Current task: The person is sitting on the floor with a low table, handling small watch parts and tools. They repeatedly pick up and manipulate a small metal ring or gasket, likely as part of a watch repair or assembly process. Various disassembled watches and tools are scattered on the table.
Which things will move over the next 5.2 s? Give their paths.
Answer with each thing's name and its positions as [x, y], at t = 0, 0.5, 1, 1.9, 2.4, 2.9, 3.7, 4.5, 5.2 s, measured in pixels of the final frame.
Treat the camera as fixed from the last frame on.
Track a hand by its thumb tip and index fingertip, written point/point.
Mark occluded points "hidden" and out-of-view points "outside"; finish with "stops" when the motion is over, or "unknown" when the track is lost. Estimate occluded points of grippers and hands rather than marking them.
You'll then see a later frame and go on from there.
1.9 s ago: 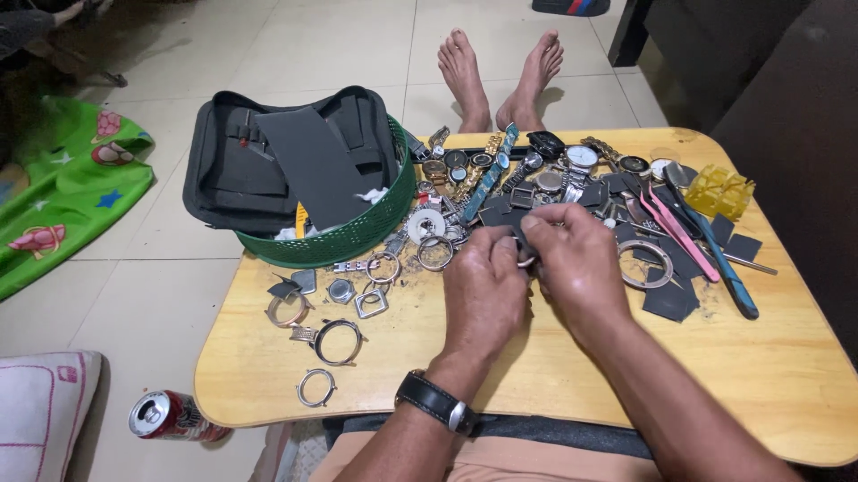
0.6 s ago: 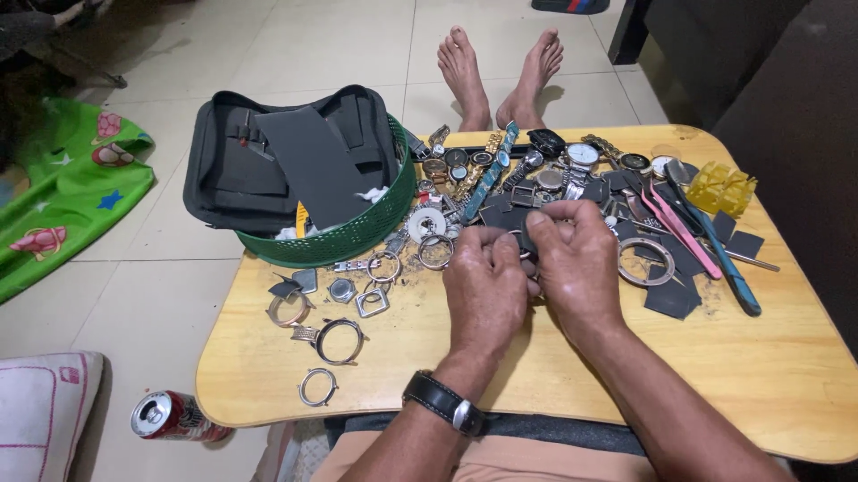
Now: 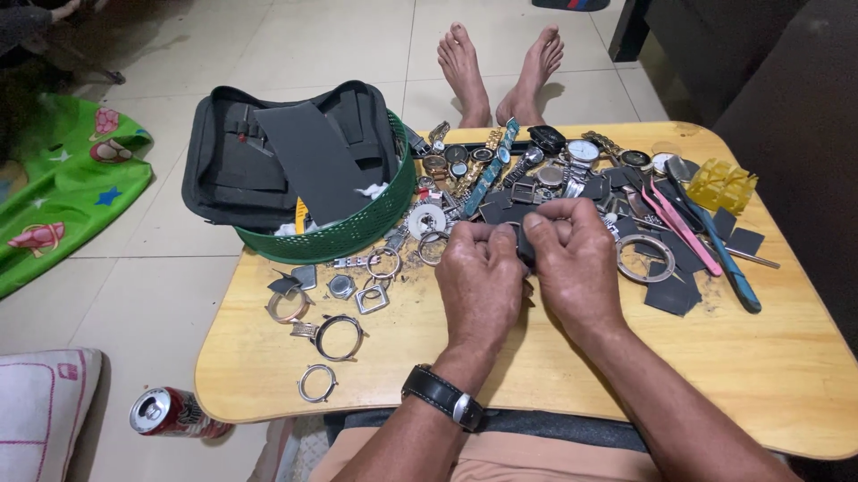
left hand: [503, 230]/[507, 236] [505, 235]/[504, 221] [506, 237]/[519, 220] [520, 234]/[521, 242] [497, 230]/[510, 228] [507, 235]/[516, 236] [508, 238]/[517, 243] [509, 235]/[518, 237] [504, 231]/[503, 226]

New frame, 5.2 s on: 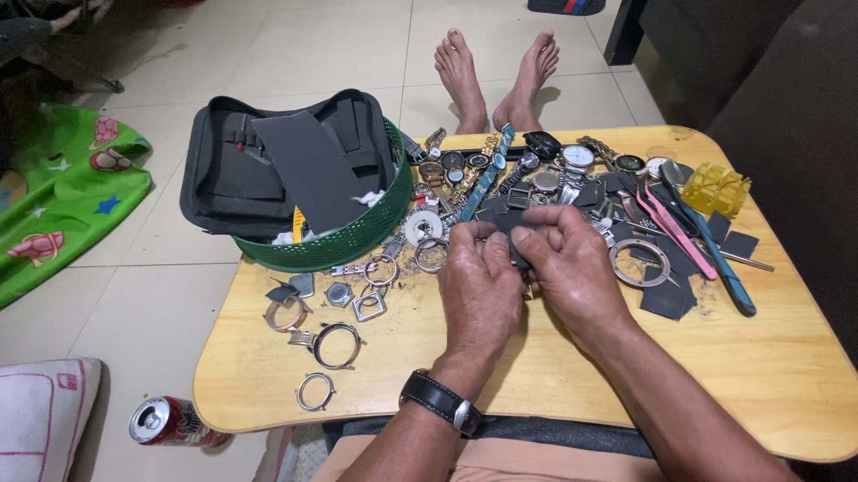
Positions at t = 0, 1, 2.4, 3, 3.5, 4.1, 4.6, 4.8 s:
small silver watch case ring: [511, 252] [514, 248] [516, 251] [525, 252] [533, 250] [519, 246] [515, 251] [512, 249]
small dark sandpaper piece: [519, 250] [525, 240] [521, 244] [529, 234] [536, 232] [535, 240] [524, 240] [518, 246]
left hand: [498, 236]/[498, 231] [500, 241]/[513, 245] [498, 237]/[508, 237] [505, 240]/[518, 242] [515, 235]/[516, 236] [508, 231]/[496, 231] [501, 242]/[510, 244] [497, 239]/[504, 240]
right hand: [516, 234]/[524, 217] [527, 220]/[531, 208] [526, 223]/[527, 215] [531, 215]/[534, 209] [528, 221]/[527, 230] [536, 237]/[523, 228] [532, 224]/[537, 212] [522, 223]/[528, 213]

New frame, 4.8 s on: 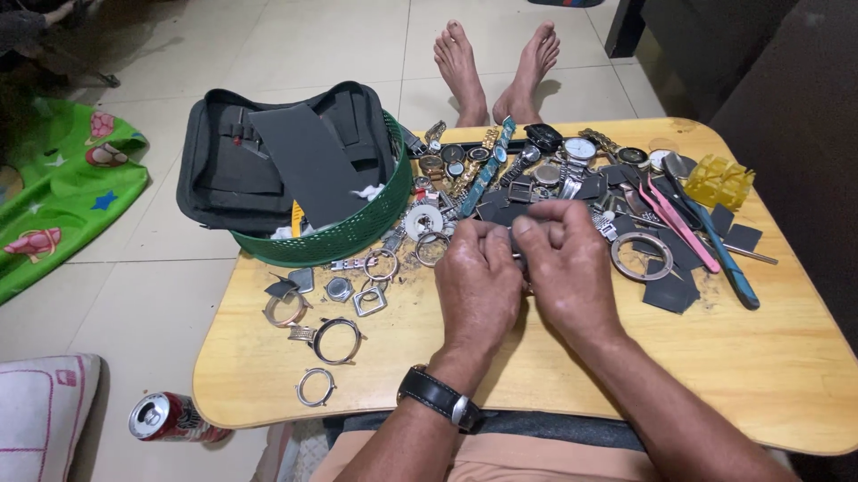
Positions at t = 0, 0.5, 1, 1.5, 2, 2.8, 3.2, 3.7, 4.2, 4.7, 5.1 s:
left hand: [496, 233]/[504, 235] [512, 234]/[520, 232] [505, 232]/[516, 236] [503, 236]/[512, 237] [500, 236]/[510, 236] [499, 238]/[499, 225] [490, 235]/[507, 225] [501, 236]/[505, 233] [499, 233]/[506, 227] [484, 229]/[494, 228] [503, 238]/[498, 217]

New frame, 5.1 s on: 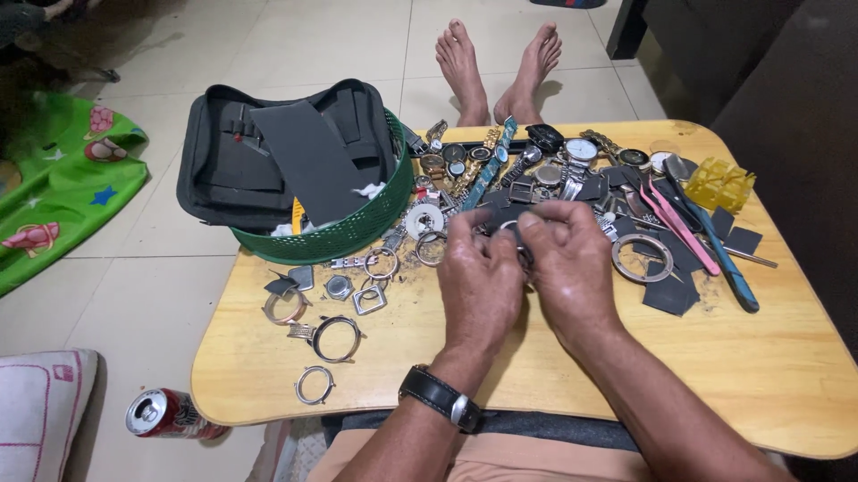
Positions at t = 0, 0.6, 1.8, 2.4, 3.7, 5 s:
left hand: [505, 238]/[499, 217] [497, 233]/[508, 234] [504, 234]/[510, 233] [503, 235]/[506, 220] [501, 233]/[509, 232] [499, 231]/[511, 226]

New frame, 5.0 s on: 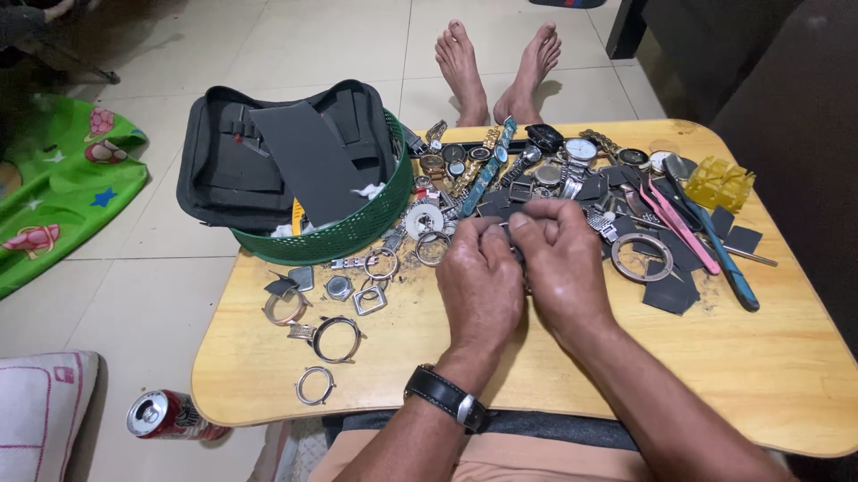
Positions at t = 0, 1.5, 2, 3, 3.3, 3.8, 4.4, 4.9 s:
small dark sandpaper piece: [516, 241] [517, 242] [526, 229] [530, 227] [523, 241] [517, 240] [529, 229] [518, 242]
right hand: [517, 216]/[525, 206] [518, 215]/[525, 204] [530, 208]/[536, 200] [530, 205]/[533, 198] [517, 215]/[523, 212] [513, 211]/[514, 211] [529, 205]/[535, 191] [521, 223]/[533, 203]

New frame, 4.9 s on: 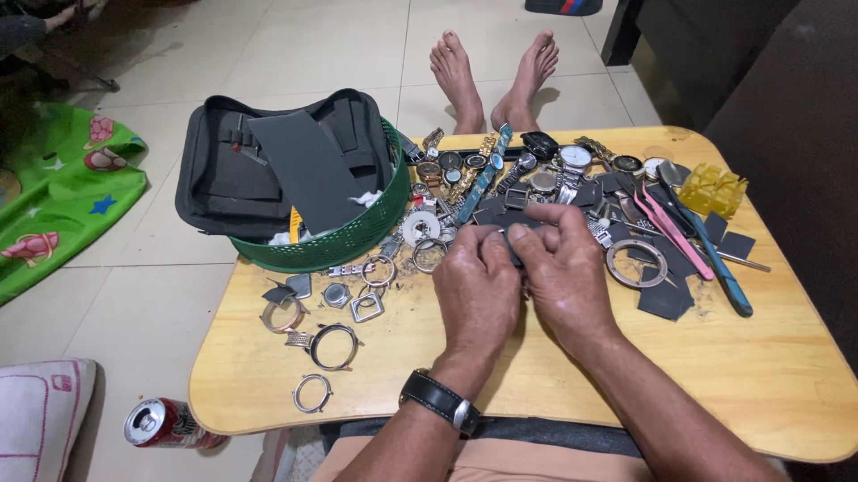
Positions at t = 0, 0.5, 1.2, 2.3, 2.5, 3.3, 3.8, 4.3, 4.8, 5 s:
small dark sandpaper piece: [515, 249] [524, 239] [516, 250] [526, 234] [524, 243] [523, 243] [522, 244] [518, 252] [516, 243] [524, 243]
right hand: [518, 230]/[530, 210] [527, 218]/[534, 204] [510, 229]/[521, 210] [534, 212]/[539, 199] [531, 217]/[534, 204] [524, 221]/[531, 209] [526, 221]/[533, 215] [516, 229]/[528, 215] [518, 221]/[531, 207] [530, 215]/[540, 205]

